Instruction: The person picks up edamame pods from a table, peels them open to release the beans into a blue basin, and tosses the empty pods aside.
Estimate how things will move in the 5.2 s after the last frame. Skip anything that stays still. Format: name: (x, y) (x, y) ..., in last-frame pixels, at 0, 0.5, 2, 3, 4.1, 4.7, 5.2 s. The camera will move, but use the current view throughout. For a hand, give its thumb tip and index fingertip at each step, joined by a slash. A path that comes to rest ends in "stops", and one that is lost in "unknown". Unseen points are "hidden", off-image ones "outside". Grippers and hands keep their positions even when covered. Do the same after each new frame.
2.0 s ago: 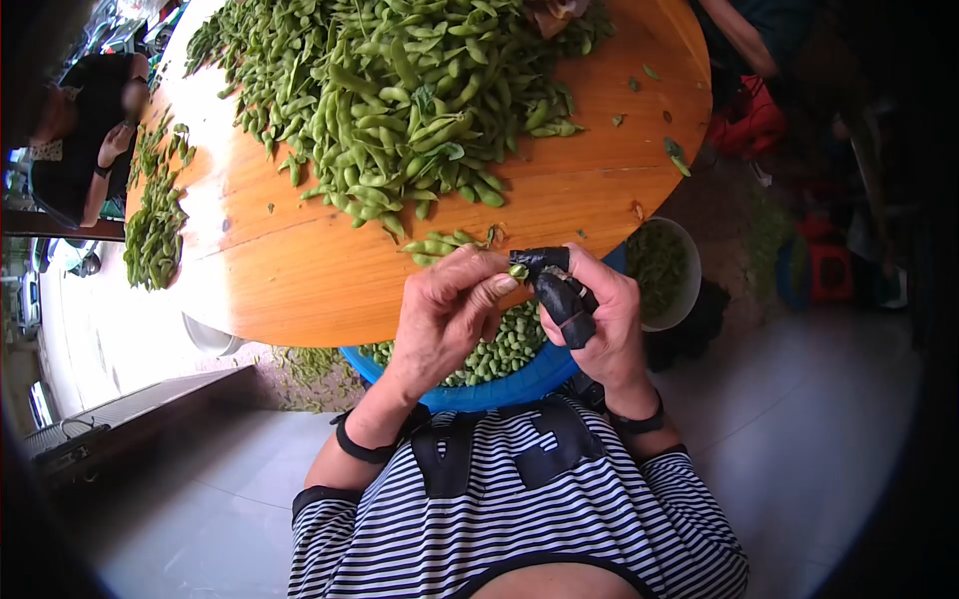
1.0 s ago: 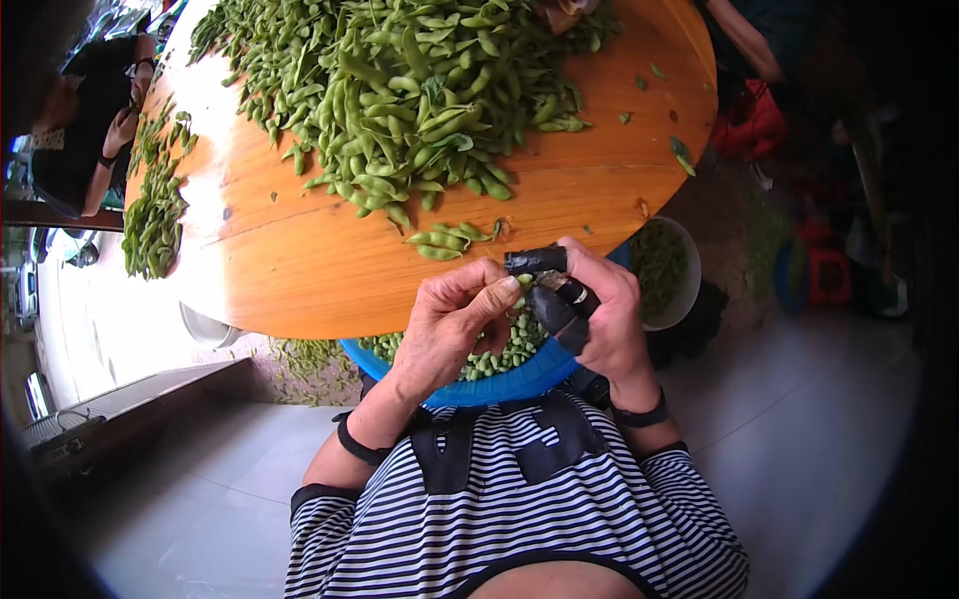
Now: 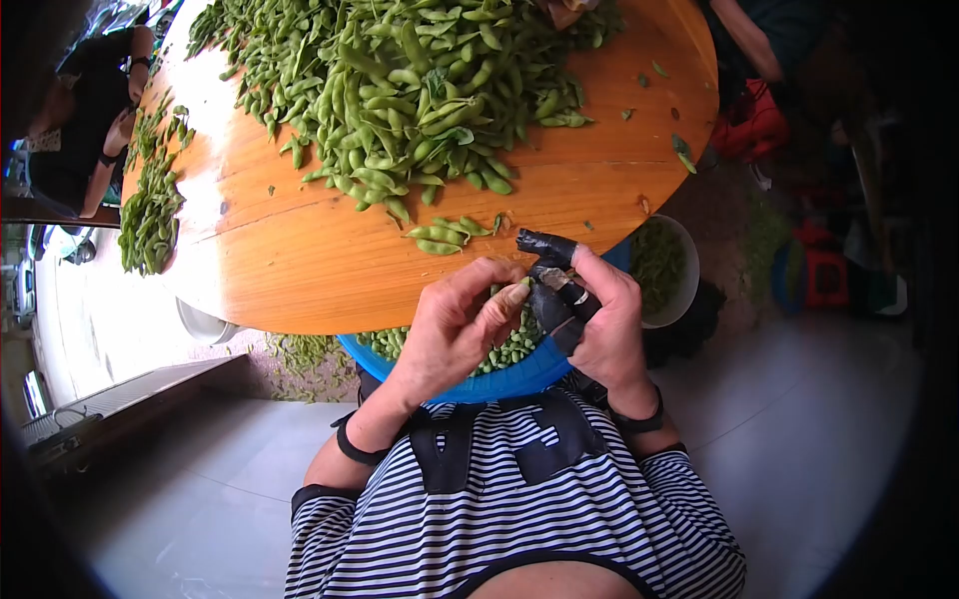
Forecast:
green edamame pod: (523, 283) (580, 293) hidden hidden hidden hidden hidden
green edamame pod: hidden hidden (530, 259) (526, 274) (528, 284) hidden hidden
green edamame pod: (474, 226) (474, 226) (474, 226) (474, 226) (474, 226) (483, 224) (504, 223)
left hand: (522, 297)/(524, 288) (513, 325)/(522, 307) (522, 268)/(517, 268) (512, 262)/(516, 285) (514, 293)/(546, 288) (470, 263)/(507, 228) (495, 235)/(501, 221)
right hand: (539, 298)/(542, 247) (605, 302)/(607, 275) (559, 296)/(551, 288) (553, 293)/(548, 278) (552, 314)/(563, 290) (713, 303)/(705, 272) (608, 298)/(601, 262)

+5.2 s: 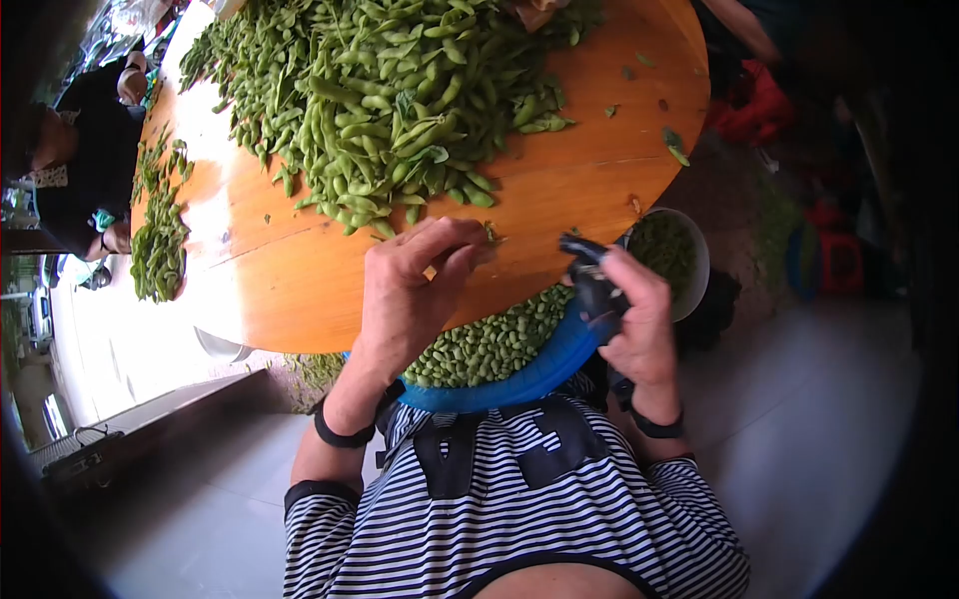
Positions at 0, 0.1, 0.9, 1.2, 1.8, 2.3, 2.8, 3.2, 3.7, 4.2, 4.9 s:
green edamame pod: (489, 235) (510, 263) (516, 291) (514, 288) (501, 296) hidden hidden hidden hidden hidden hidden
long green edamame pod: (438, 260) (438, 260) (438, 260) (438, 260) (438, 260) (438, 260) (438, 260) (438, 260) (438, 260) (448, 250) (544, 260)
left hand: (474, 250)/(479, 236) (496, 275)/(492, 264) (503, 297)/(502, 266) (498, 308)/(501, 267) (490, 318)/(498, 264) (542, 317)/(522, 245) (711, 294)/(715, 244) (561, 452)/(611, 422) (405, 282)/(407, 268) (435, 280)/(432, 255) (536, 280)/(524, 286)
right hand: (593, 306)/(584, 269) (543, 302)/(541, 288) (573, 291)/(523, 306) (534, 328)/(534, 318) (517, 323)/(531, 298) (728, 306)/(726, 273) (743, 237)/(725, 213) (676, 213)/(662, 204) (720, 182)/(715, 160) (697, 232)/(693, 209) (577, 274)/(559, 282)

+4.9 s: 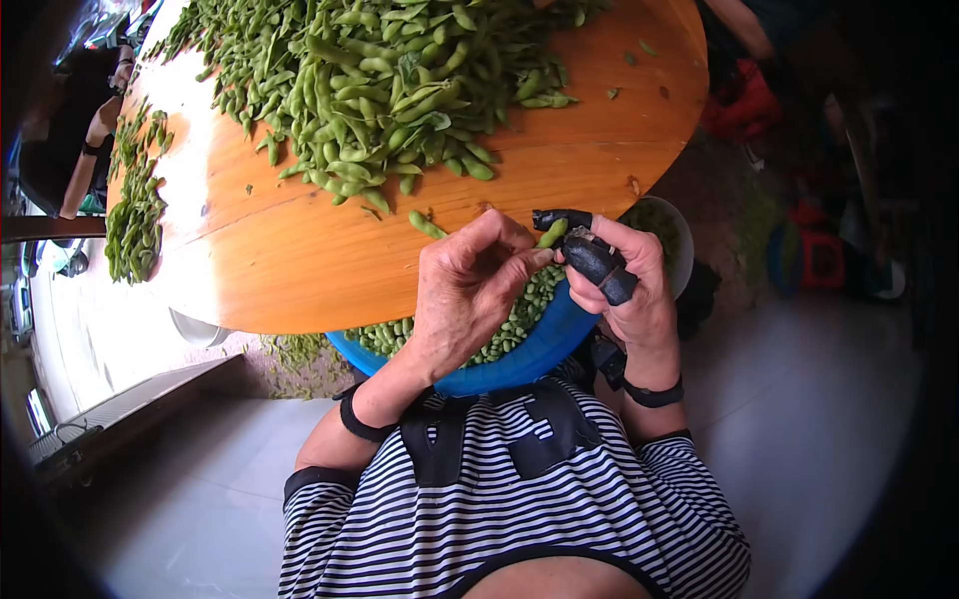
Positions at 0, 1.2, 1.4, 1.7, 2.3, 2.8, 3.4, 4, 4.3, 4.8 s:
long green edamame pod: (550, 235) (582, 258) (579, 252) (573, 242) (562, 222) (553, 265) (549, 281) (528, 284) stops
left hand: (541, 256)/(529, 261) (600, 273)/(576, 246) (597, 260)/(579, 232) (549, 248)/(556, 219) (539, 228)/(540, 224) (535, 277)/(539, 262) (546, 302)/(546, 293) (517, 286)/(517, 298) (526, 293)/(521, 311) (519, 298)/(530, 307)
right hand: (584, 251)/(564, 259) (602, 290)/(606, 264) (610, 284)/(614, 254) (600, 263)/(592, 237) (609, 244)/(607, 216) (588, 306)/(581, 285) (587, 296)/(565, 291) (557, 280)/(547, 254) (552, 278)/(534, 245) (548, 282)/(542, 237)

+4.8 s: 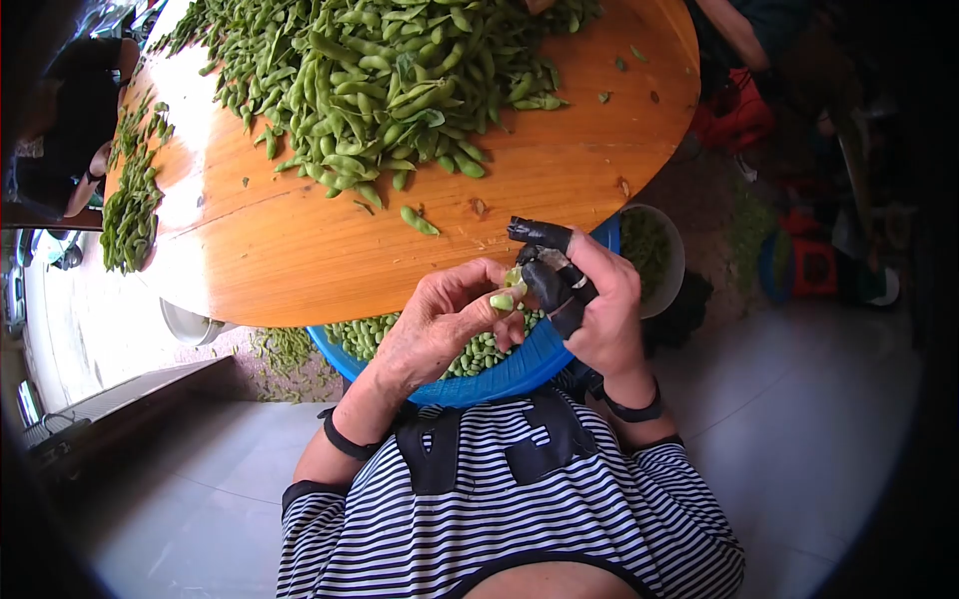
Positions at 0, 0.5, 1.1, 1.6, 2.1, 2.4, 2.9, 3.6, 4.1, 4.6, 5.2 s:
long green edamame pod: (514, 279) (502, 299) (538, 244) (539, 238) (538, 246) (534, 247) (532, 254) (523, 267) (663, 250) hidden hidden
short green edamame pod: (418, 220) (418, 220) (418, 220) (418, 220) (418, 220) (418, 220) (418, 220) (418, 220) (418, 220) (418, 220) (443, 260)
shelled green bean: (502, 301) (402, 256) (402, 256) (402, 256) (402, 256) (402, 256) (402, 256) (402, 256) (402, 256) hidden hidden
left hand: (509, 291)/(520, 302) (505, 301)/(520, 295) (522, 263)/(526, 258) (517, 252)/(520, 258) (531, 273)/(522, 267) (524, 271)/(519, 277) (520, 273)/(522, 293) (513, 272)/(527, 278) (473, 382)/(501, 374) (402, 321)/(425, 286) (425, 263)/(429, 245)
right hand: (538, 276)/(532, 230) (527, 301)/(525, 255) (557, 261)/(555, 215) (550, 254)/(543, 214) (547, 251)/(543, 205) (539, 268)/(536, 215) (539, 268)/(527, 224) (539, 275)/(537, 228) (706, 277)/(681, 246) (693, 253)/(692, 222) (572, 304)/(569, 272)

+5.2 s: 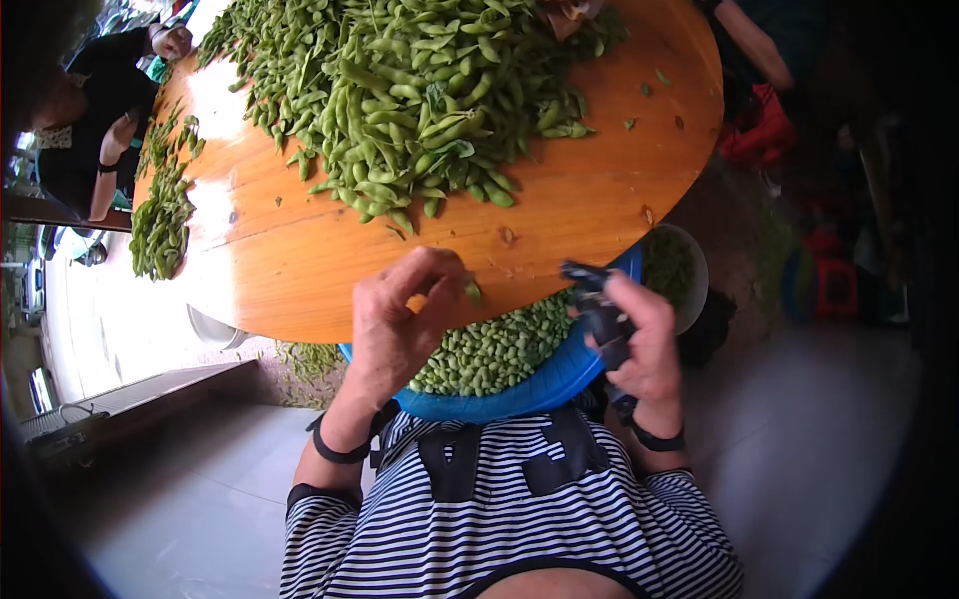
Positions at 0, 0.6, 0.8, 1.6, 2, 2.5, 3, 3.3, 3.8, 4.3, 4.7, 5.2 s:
short green edamame pod: (470, 288) (521, 278) (538, 275) (557, 277) (553, 277) (536, 282) (531, 285) (536, 298) hidden hidden hidden hidden
left hand: (453, 290)/(458, 273) (456, 297)/(475, 274) (515, 290)/(512, 279) (534, 268)/(534, 289) (525, 293)/(524, 273) (516, 305)/(524, 287) (527, 296)/(529, 298) (527, 310)/(528, 304) (410, 307)/(413, 297) (378, 261)/(390, 231) (566, 304)/(607, 272) (327, 221)/(336, 196)
right hand: (592, 333)/(590, 302) (566, 322)/(553, 288) (560, 321)/(543, 304) (567, 308)/(556, 289) (564, 313)/(563, 292) (560, 313)/(562, 295) (549, 321)/(558, 295) (558, 331)/(567, 305) (664, 317)/(662, 292) (509, 287)/(489, 268) (667, 246)/(652, 233) (616, 250)/(563, 227)

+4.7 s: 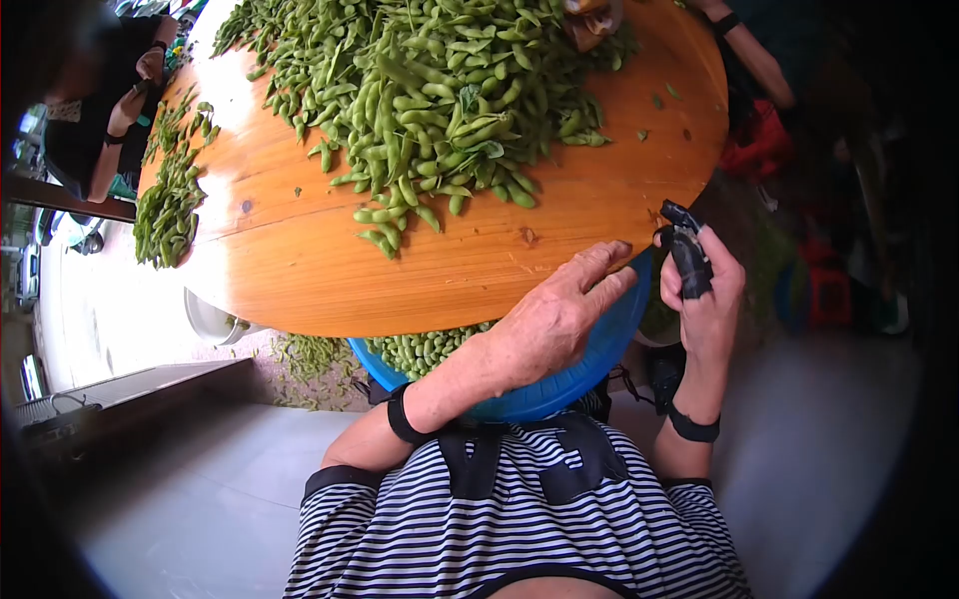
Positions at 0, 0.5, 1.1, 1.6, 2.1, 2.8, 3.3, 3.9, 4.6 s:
green edamame pod: hidden hidden (445, 230) (552, 237) (565, 259) (548, 261) (545, 250) (556, 266) (559, 268)
left hand: (585, 303)/(625, 272) (353, 213)/(364, 188) (419, 251)/(419, 235) (533, 266)/(525, 263) (549, 277)/(543, 279) (536, 284)/(554, 254) (547, 256)/(571, 229) (541, 256)/(552, 269) (547, 272)/(558, 255)
right hand: (680, 250)/(666, 237) (639, 250)/(585, 229) (591, 277)/(571, 270) (597, 268)/(562, 269) (591, 286)/(569, 282) (578, 307)/(577, 275) (563, 306)/(575, 258) (604, 275)/(583, 284) (573, 273)/(577, 259)

